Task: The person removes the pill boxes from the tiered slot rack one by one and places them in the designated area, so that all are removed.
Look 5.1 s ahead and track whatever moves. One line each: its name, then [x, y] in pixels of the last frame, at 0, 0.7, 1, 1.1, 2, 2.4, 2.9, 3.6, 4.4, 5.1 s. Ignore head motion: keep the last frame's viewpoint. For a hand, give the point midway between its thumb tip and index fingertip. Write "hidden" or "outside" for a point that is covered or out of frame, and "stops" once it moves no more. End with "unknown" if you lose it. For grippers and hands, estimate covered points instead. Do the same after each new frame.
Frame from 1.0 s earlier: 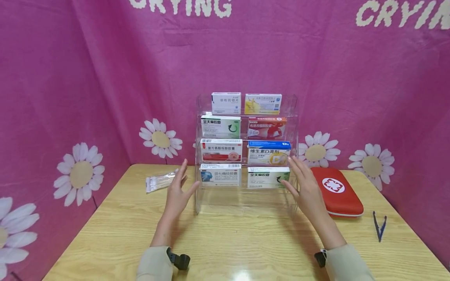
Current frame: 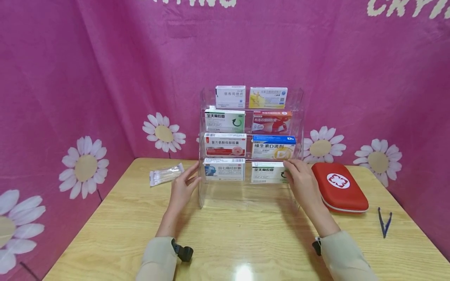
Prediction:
white and green medicine box: [270, 173] [270, 169] [271, 163] [272, 162] [239, 188] [223, 201] [211, 216] [209, 221] [206, 222] [204, 224]
right hand: [285, 165] [287, 164] [289, 162] [290, 161] [257, 185] [240, 197] [226, 208] [224, 209] [224, 212] [222, 213]

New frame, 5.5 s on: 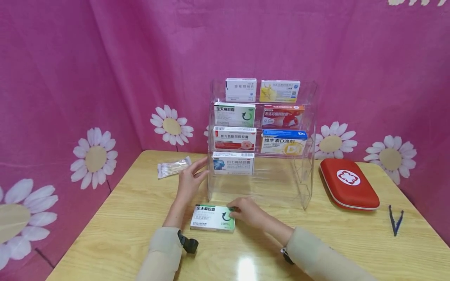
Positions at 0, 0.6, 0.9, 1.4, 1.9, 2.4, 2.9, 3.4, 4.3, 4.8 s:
white medicine box with blue head picture: [233, 163] [233, 163] [233, 163] [233, 163] [232, 164] [233, 165] [235, 164] [240, 160] [250, 180] [254, 197]
right hand: [231, 208] [233, 198] [238, 190] [250, 167] [248, 159] [249, 160] [253, 161] [258, 162] [268, 180] [274, 196]

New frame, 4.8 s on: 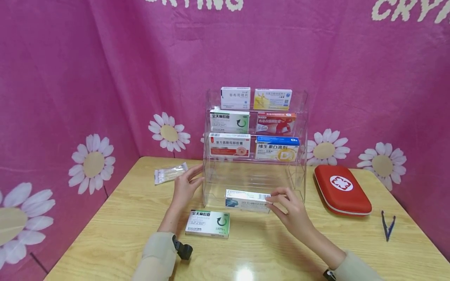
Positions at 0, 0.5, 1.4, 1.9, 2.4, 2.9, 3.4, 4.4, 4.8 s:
white medicine box with blue head picture: [247, 201] [253, 214] [258, 220] [255, 223] stops
right hand: [267, 200] [270, 211] [276, 214] [272, 214] [271, 212] [269, 213] [271, 205] [290, 146] [289, 146]

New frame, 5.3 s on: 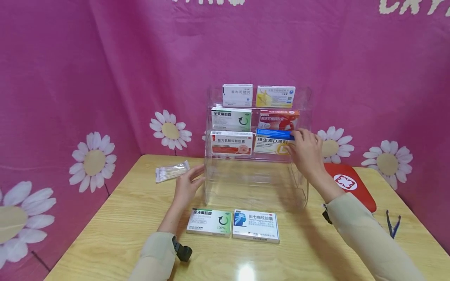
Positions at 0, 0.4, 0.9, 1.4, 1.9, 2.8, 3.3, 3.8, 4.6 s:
blue, white and orange vitamin D box: [276, 142] [278, 135] [274, 136] [241, 190] [218, 230] [198, 252] stops
right hand: [289, 141] [292, 134] [288, 141] [258, 187] [235, 219] [217, 237] [218, 239] [221, 218] [247, 137]

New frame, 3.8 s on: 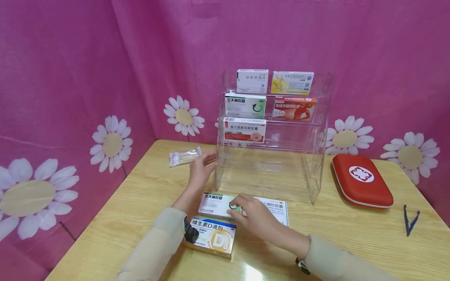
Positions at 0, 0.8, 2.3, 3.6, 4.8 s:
white medicine box with red stripe: [245, 130] [244, 131] [266, 142] [266, 230] [264, 245]
right hand: [232, 205] [261, 126] [287, 148] [288, 226] [284, 232]

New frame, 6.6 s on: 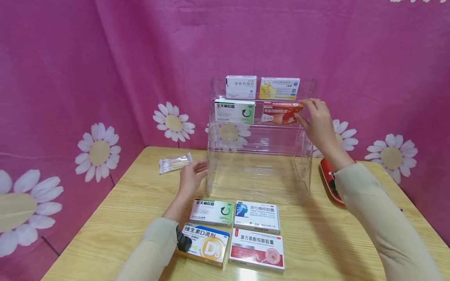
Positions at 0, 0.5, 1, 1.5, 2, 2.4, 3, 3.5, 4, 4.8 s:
red medicine box: [282, 113] [280, 112] [281, 107] [283, 101] [291, 129] [296, 163] [306, 201] [306, 217] [306, 219] [305, 221]
right hand: [297, 110] [293, 110] [295, 106] [299, 102] [309, 129] [314, 161] [321, 195] [319, 208] [318, 209] [316, 213]

